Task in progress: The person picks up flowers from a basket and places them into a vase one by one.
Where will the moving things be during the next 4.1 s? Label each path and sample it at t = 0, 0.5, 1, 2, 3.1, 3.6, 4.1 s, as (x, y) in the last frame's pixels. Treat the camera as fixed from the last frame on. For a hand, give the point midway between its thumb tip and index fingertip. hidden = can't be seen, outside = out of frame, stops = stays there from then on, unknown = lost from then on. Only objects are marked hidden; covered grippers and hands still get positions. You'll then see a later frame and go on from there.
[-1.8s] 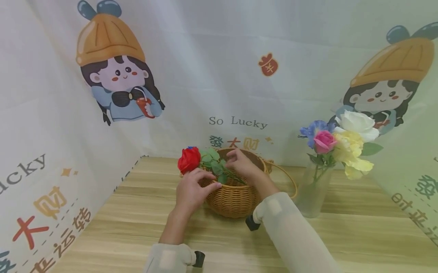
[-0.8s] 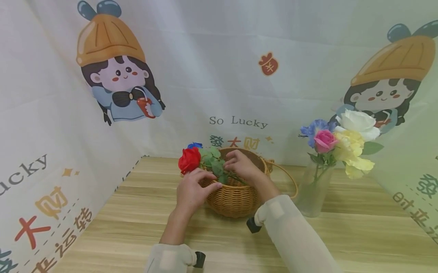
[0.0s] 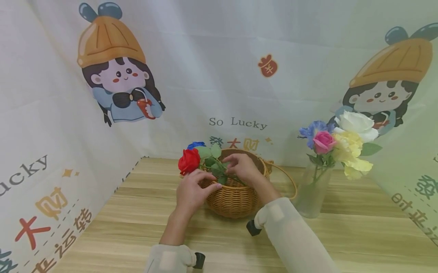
blue artificial rose: (196, 146) (195, 144) (201, 131) (228, 112) (289, 97) (313, 95) (310, 101)
right hand: (219, 165) (223, 162) (226, 155) (231, 150) (263, 141) (280, 138) (290, 144)

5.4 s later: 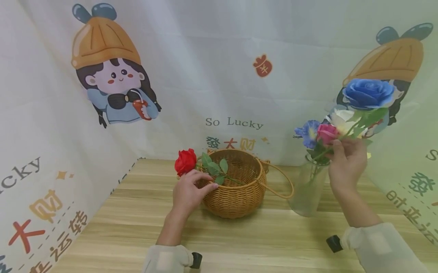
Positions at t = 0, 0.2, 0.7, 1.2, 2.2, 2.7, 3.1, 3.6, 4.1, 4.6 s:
blue artificial rose: (368, 95) (381, 95) (396, 98) (395, 101) (355, 104) (360, 109) (367, 110) (330, 103) (312, 110) (308, 120)
right hand: (324, 139) (328, 136) (335, 136) (339, 141) (318, 148) (312, 146) (313, 145) (312, 146) (306, 148) (304, 154)

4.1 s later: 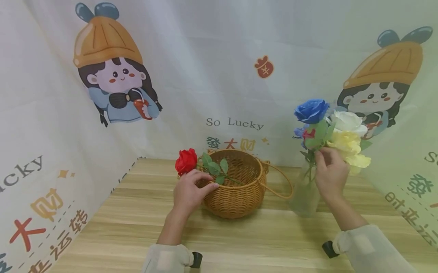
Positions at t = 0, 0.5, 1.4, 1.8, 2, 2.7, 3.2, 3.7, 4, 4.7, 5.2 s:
blue artificial rose: (312, 111) (308, 122) (295, 128) (296, 130) (298, 131) (304, 136) stops
right hand: (306, 149) (304, 155) (300, 157) (301, 159) (301, 161) (293, 168) (281, 169) (260, 164) (248, 158) (229, 148) (222, 151)

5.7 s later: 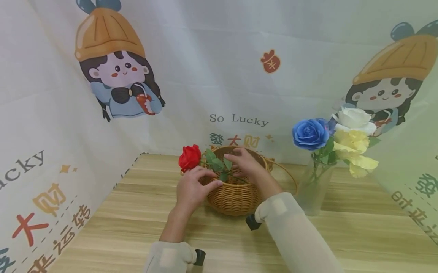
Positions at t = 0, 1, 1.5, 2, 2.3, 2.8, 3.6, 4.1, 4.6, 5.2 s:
red artificial rose: (190, 158) (190, 158) (188, 158) (185, 153) (185, 153) (184, 151) (184, 151) (184, 152) (191, 143) (213, 123)
right hand: (223, 151) (218, 153) (217, 155) (216, 158) (216, 159) (214, 163) (214, 156) (215, 161) (216, 162) (220, 156)

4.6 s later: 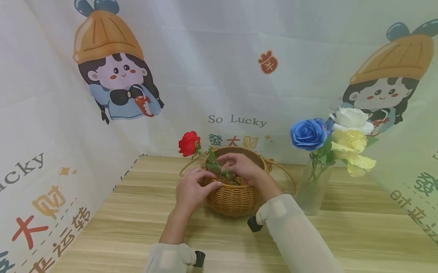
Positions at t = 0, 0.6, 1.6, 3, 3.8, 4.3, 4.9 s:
red artificial rose: (190, 144) (212, 124) (217, 119) (242, 98) (276, 89) (276, 108) (312, 102)
right hand: (215, 163) (219, 157) (221, 156) (237, 141) (258, 144) (270, 156) (297, 151)

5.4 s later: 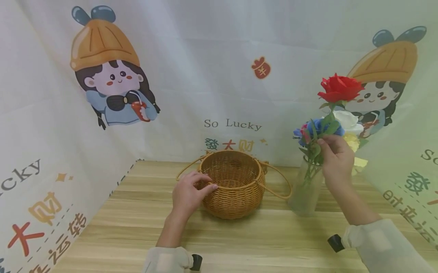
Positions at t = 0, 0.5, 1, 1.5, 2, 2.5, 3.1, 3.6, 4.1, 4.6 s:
red artificial rose: (340, 89) (366, 84) (389, 88) (402, 89) (416, 92) (420, 96) (418, 101) (421, 102) (392, 113) (371, 113)
right hand: (307, 139) (317, 132) (323, 131) (328, 130) (336, 131) (339, 132) (339, 132) (343, 133) (321, 143) (313, 146)

